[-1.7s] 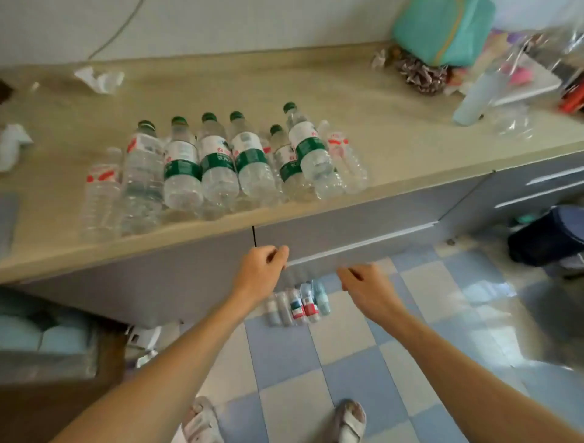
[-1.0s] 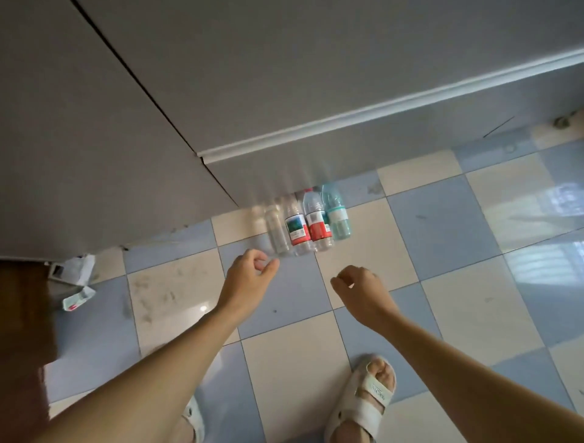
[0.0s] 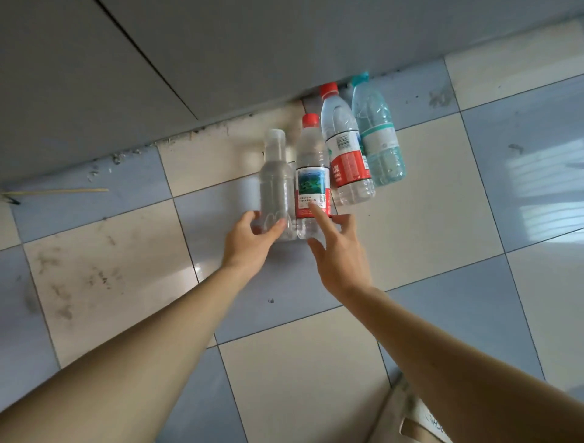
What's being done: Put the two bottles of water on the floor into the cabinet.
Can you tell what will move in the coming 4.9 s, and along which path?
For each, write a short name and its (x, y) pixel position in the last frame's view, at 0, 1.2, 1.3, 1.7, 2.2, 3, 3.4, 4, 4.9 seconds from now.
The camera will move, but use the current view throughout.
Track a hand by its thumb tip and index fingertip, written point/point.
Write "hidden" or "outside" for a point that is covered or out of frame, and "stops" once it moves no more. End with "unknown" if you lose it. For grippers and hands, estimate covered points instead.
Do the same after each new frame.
smooth clear bottle with wide white cap: (277, 187) (259, 253) (249, 239) (219, 200) (222, 217) (77, 166) hidden hidden hidden
red-capped bottle with red picture label: (312, 179) (311, 241) (310, 229) (289, 191) (286, 199) hidden hidden hidden hidden
left hand: (284, 218)/(269, 217) (273, 236)/(253, 232) (266, 230)/(242, 218) (250, 214)/(224, 184) (252, 235)/(213, 194) (246, 234)/(172, 171) unknown
right hand: (308, 238)/(312, 200) (298, 235)/(321, 212) (297, 233)/(323, 201) (280, 210)/(305, 177) (275, 226)/(301, 178) (312, 268)/(368, 169) unknown

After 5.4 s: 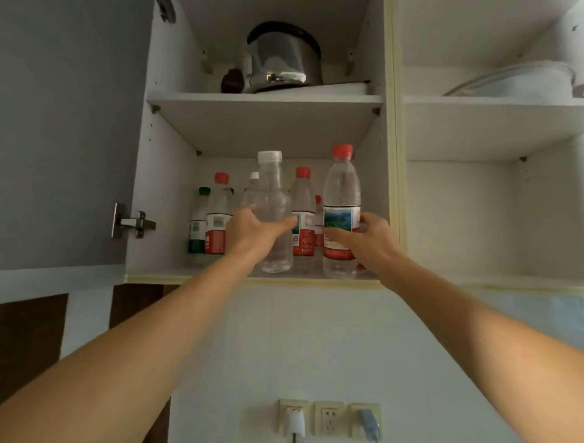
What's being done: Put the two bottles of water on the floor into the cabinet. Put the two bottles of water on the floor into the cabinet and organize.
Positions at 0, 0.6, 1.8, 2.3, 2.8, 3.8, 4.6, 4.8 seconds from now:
smooth clear bottle with wide white cap: (273, 214) (294, 225) (292, 233) stops
red-capped bottle with red picture label: (341, 214) (329, 221) (327, 227) stops
left hand: (298, 216)/(276, 212) (309, 232)/(293, 247) (342, 430)/outside unknown
right hand: (325, 225)/(340, 219) (319, 234)/(329, 231) outside unknown

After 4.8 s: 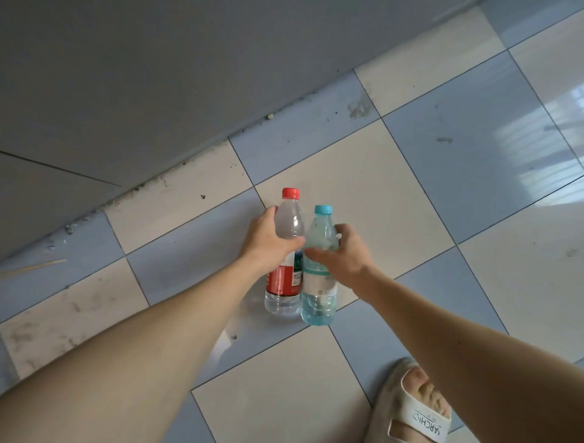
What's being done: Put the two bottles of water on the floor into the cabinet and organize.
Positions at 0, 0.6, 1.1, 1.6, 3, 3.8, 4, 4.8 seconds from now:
red-capped bottle with red barcode label: (287, 255) (247, 222) (246, 225) (252, 224) hidden hidden hidden hidden
teal bottle with blue cap: (320, 268) (314, 211) (314, 213) (312, 223) hidden hidden hidden hidden
left hand: (304, 239)/(285, 210) (267, 235)/(244, 201) (264, 244)/(234, 211) (277, 246)/(253, 230) unknown
right hand: (304, 251)/(325, 230) (310, 231)/(327, 194) (297, 240)/(324, 200) (288, 252)/(299, 224) unknown

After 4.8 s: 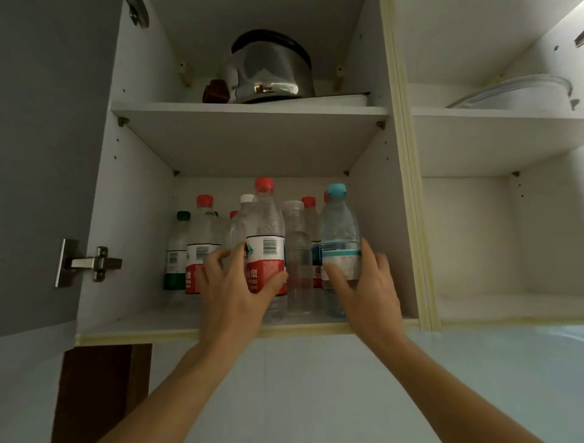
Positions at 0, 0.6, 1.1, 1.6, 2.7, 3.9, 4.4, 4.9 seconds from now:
red-capped bottle with red barcode label: (266, 251) (284, 250) (309, 249) (295, 249) stops
teal bottle with blue cap: (340, 251) (348, 249) (355, 248) (349, 246) (361, 253) stops
red-capped bottle with red barcode label: (203, 253) (203, 253) (203, 253) (203, 253) (170, 255) (156, 254) stops
ribbed clear bottle with white cap: (242, 233) (242, 233) (242, 233) (242, 233) (201, 256) (182, 258) (190, 258) (184, 257)
left hand: (286, 275)/(246, 244) (301, 268)/(271, 240) (327, 268)/(298, 246) (231, 242)/(210, 220) (185, 287)/(170, 280) (171, 290)/(154, 275) (161, 267)/(164, 209) (151, 264)/(167, 206)
right hand: (329, 262)/(357, 236) (337, 271)/(357, 236) (340, 287)/(367, 240) (314, 274)/(325, 242) (202, 288)/(220, 268) (184, 287)/(191, 268) (192, 289)/(193, 277) (196, 288)/(196, 269)

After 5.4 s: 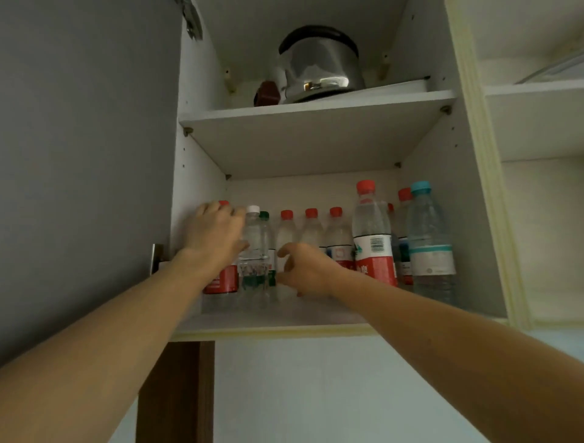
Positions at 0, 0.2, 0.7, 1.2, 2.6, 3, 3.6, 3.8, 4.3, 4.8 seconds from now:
red-capped bottle with red barcode label: (373, 244) (373, 244) (378, 246) (360, 248) (281, 254) stops
teal bottle with blue cap: (430, 247) (430, 247) (428, 244) (408, 247) (314, 255) stops
left hand: (250, 243)/(240, 211) (299, 228)/(279, 199) (397, 263)/(354, 213) (381, 274)/(346, 226) (298, 289)/(282, 219) (296, 286)/(280, 219) (378, 248)/(358, 205) (399, 256)/(368, 211) (400, 265)/(373, 234) (400, 266)/(384, 231)
right hand: (274, 275)/(275, 257) (336, 253)/(326, 240) (414, 266)/(444, 214) (394, 274)/(415, 244) (307, 283)/(319, 256) (305, 282)/(309, 264) (410, 265)/(419, 244) (408, 269)/(425, 245) (400, 276)/(424, 247) (409, 279)/(395, 218)

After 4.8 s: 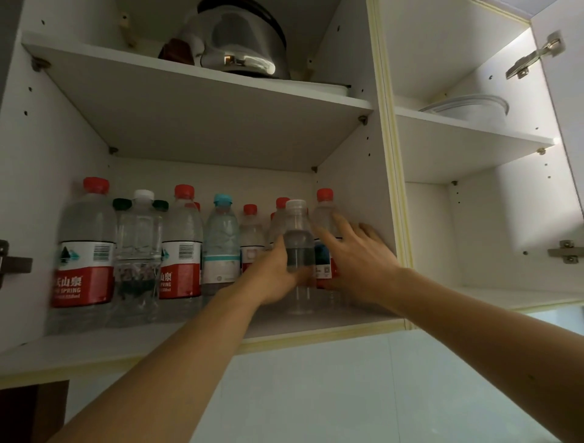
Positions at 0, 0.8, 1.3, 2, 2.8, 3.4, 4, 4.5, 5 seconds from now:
red-capped bottle with red picture label: (328, 247) (333, 248) (334, 247) (334, 248) (332, 247) (317, 247) (316, 253) (326, 247) (320, 249)
red-capped bottle with red picture label: (279, 237) (279, 237) (279, 253) (264, 254) (259, 251) stops
left hand: (313, 269)/(300, 232) (280, 186)/(274, 185) (288, 193)/(286, 204) (278, 187)/(275, 199) (271, 280)/(275, 220) (273, 294)/(274, 225) (271, 296)/(275, 229) (270, 299)/(275, 232) (269, 297)/(273, 236)
right hand: (321, 282)/(312, 219) (308, 295)/(307, 241) (310, 293)/(313, 240) (311, 292)/(310, 240) (311, 289)/(314, 228) (291, 290)/(302, 223) (320, 275)/(324, 249) (322, 285)/(342, 240) (317, 288)/(332, 249)

